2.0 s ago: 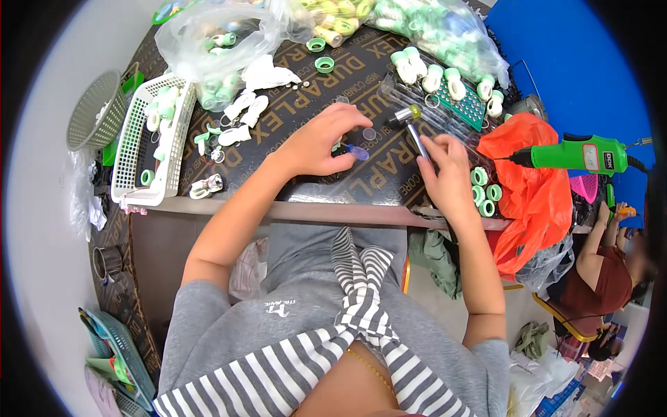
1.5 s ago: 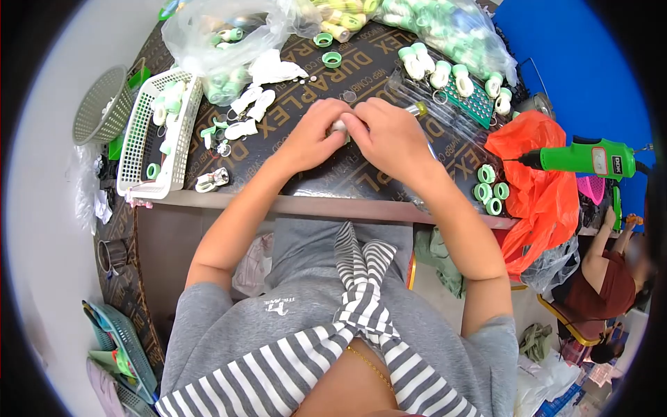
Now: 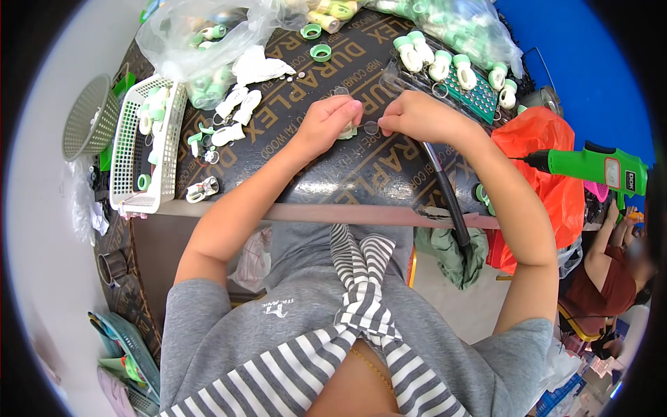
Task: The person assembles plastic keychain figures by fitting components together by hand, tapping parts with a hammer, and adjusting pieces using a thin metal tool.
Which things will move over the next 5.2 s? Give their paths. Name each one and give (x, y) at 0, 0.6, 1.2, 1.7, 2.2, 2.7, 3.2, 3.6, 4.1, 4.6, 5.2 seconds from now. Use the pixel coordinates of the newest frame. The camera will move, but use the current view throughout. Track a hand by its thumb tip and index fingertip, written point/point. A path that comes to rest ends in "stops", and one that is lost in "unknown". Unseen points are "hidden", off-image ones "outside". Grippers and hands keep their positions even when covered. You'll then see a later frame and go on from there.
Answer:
thin screwdriver with purple-blue handle: (373, 124) (373, 137) (374, 174) (375, 171) (406, 167) (397, 177) (398, 164) (396, 162) (383, 134) (386, 122) (387, 132)
white and green plastic keychain figure: (348, 129) (353, 133) (351, 141) (346, 132) (331, 122) (341, 127) (349, 144) (354, 142) (353, 145) (357, 143) (360, 136)
left hand: (356, 105)/(354, 122) (366, 111)/(361, 127) (371, 146)/(358, 123) (355, 138)/(342, 121) (333, 113)/(329, 112) (353, 130)/(343, 116) (349, 126)/(350, 128) (358, 139)/(359, 127) (358, 144)/(360, 133) (369, 147)/(375, 133) (379, 142)/(378, 130)
right hand: (383, 126)/(390, 132) (377, 142)/(387, 146) (370, 185)/(377, 159) (370, 184)/(373, 156) (406, 184)/(410, 159) (386, 172)/(389, 167) (392, 159)/(396, 160) (382, 154)/(388, 156) (368, 131)/(378, 132) (371, 121)/(376, 121) (368, 127)/(379, 119)

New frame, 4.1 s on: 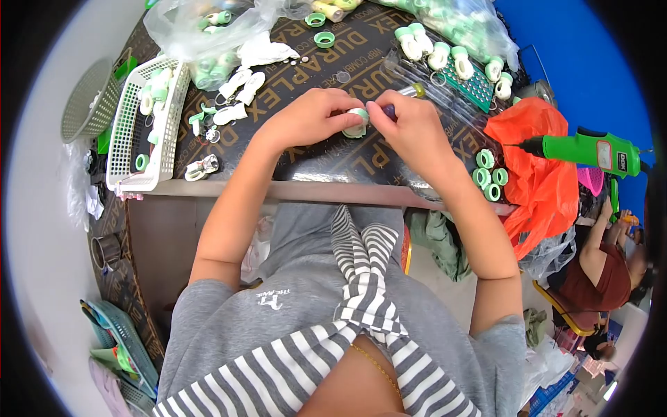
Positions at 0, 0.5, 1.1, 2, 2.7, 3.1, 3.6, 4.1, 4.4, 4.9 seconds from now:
small hammer with black handle: (418, 92) (418, 92) (418, 92) (452, 153) (456, 149) (452, 153) (477, 150) (479, 147) (428, 162) (437, 168)
thin screwdriver with purple-blue handle: (386, 112) (388, 101) (389, 110) (378, 105) (378, 103) (378, 103) (378, 104) stops
left hand: (360, 121)/(362, 113) (371, 124)/(376, 113) (381, 120)/(379, 110) (380, 113)/(377, 111) (382, 107)/(378, 101) (382, 111)/(374, 106) (381, 111)/(373, 104) (383, 105)/(373, 105) (380, 110)/(373, 105) (348, 115)/(365, 87)
right hand: (371, 107)/(380, 110) (374, 99)/(378, 100) (371, 104)/(381, 98) (451, 157)/(446, 113) (450, 162)/(447, 121) (454, 156)/(454, 115) (453, 154)/(450, 113) (457, 153)/(455, 103) (423, 155)/(422, 115) (439, 135)/(440, 118)

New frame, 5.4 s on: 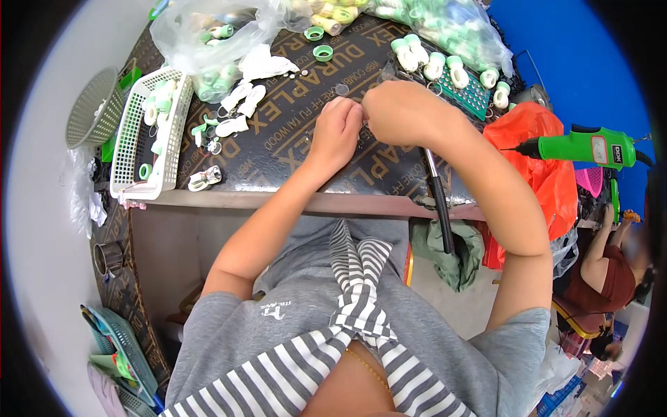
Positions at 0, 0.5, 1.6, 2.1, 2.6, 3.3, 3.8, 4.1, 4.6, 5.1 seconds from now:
thin screwdriver with purple-blue handle: hidden hidden hidden hidden (367, 121) (366, 130) (365, 182) (362, 183) (366, 172) (371, 171)
white and green plastic keychain figure: (350, 133) (351, 135) (349, 134) (345, 133) (348, 133) (347, 134) (335, 160) (333, 159) (337, 156) (347, 156)
left hand: (359, 107)/(359, 113) (355, 103)/(360, 115) (348, 114)/(353, 122) (344, 117)/(349, 121) (346, 119)/(351, 124) (347, 119)/(351, 122) (345, 169)/(325, 149) (339, 172)/(323, 153) (344, 161)/(338, 137) (349, 168)/(354, 145)
right hand: (378, 115)/(383, 115) (369, 129)/(385, 138) (370, 117)/(383, 124) (370, 115)/(376, 119) (376, 115)/(383, 124) (372, 134)/(379, 136) (365, 189)/(367, 171) (360, 191)/(363, 166) (368, 181)/(364, 164) (376, 178)/(364, 175)

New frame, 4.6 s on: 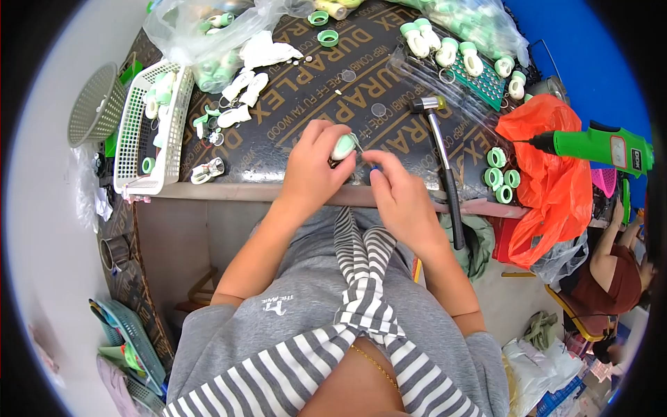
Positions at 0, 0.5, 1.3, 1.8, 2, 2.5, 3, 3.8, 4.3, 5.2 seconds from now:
thin screwdriver with purple-blue handle: (373, 165) (378, 163) (394, 165) (453, 145) (466, 162) (454, 170) (449, 169) (445, 169) (443, 166) (431, 173)
white and green plastic keychain figure: (343, 147) (354, 147) (364, 143) (358, 120) stops
left hand: (350, 152)/(344, 127) (355, 160)/(361, 135) (364, 157)/(368, 130) (365, 135)/(359, 107) (346, 131)/(329, 86) outside outside outside (257, 150)/(271, 122) (342, 131)/(364, 108)
right hand: (375, 175)/(372, 156) (384, 171)/(372, 167) (384, 162)/(385, 153) (453, 140)/(442, 134) (468, 155)/(458, 150) (456, 164)/(446, 159) (449, 164)/(439, 159) (445, 164)/(435, 159) (437, 162)/(432, 154) (424, 168)/(423, 166)

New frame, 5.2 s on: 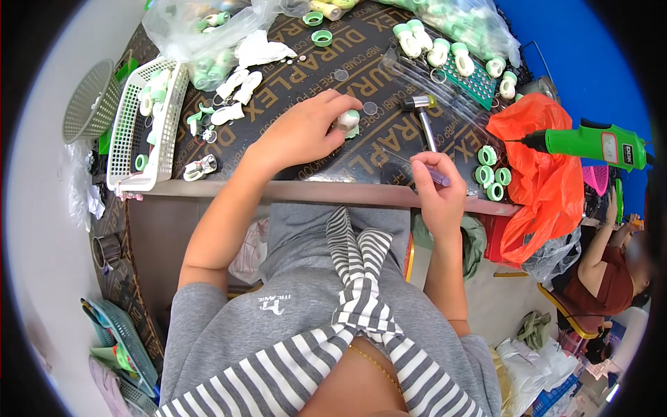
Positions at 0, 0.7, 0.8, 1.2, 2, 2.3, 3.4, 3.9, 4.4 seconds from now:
small hammer with black handle: (431, 149) (431, 149) (431, 149) (431, 149) (431, 149) (431, 149) (431, 149) (431, 149) (438, 166)
thin screwdriver with purple-blue handle: (422, 169) (427, 174) (427, 174) (424, 164) (409, 139) (409, 127) (393, 86) (391, 92) (380, 95)
white and green plastic keychain figure: (348, 122) (356, 122) (356, 122) (363, 120) (362, 112) stops
left hand: (335, 127)/(356, 105) (342, 127)/(364, 103) (339, 122)/(365, 105) (349, 122)/(365, 105) (361, 124)/(366, 101) (362, 123)/(365, 101) (382, 115)/(387, 98) (384, 110)/(382, 102) (384, 107)/(383, 102)
right hand: (415, 164)/(414, 162) (419, 169)/(419, 165) (419, 169)/(419, 165) (414, 159)/(413, 156) (406, 145)/(404, 133) (403, 126)/(399, 123) (384, 80)/(389, 89) (386, 87)/(392, 84) (428, 158)/(440, 139)

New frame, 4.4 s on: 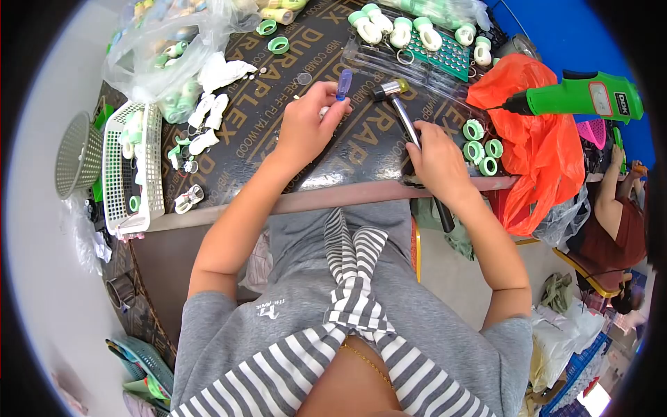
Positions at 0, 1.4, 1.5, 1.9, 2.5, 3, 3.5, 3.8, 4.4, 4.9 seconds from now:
small hammer with black handle: (419, 152) (435, 141) (422, 141) (411, 151) (433, 151) (401, 149) (398, 153) (403, 153) (432, 123) (403, 148)
thin screwdriver with purple-blue handle: (342, 93) (334, 104) (334, 104) (334, 104) (334, 102) (331, 97) stops
white and green plastic keychain figure: (325, 112) (316, 118) (316, 118) (316, 119) (315, 119) (316, 120) (323, 131) hidden hidden hidden
left hand: (348, 104)/(346, 98) (337, 113)/(336, 110) (337, 112)/(335, 110) (335, 113)/(335, 110) (335, 114)/(332, 112) (337, 119)/(329, 102) (335, 97)/(335, 92) (338, 100)/(333, 101) (338, 99)/(338, 96) (337, 97)/(331, 100)
right hand: (409, 145)/(417, 123) (440, 145)/(423, 91) (419, 156)/(409, 107) (410, 155)/(398, 110) (428, 134)/(415, 88) (397, 137)/(386, 101) (392, 139)/(382, 103) (398, 142)/(386, 105) (426, 133)/(417, 83) (397, 143)/(381, 101)

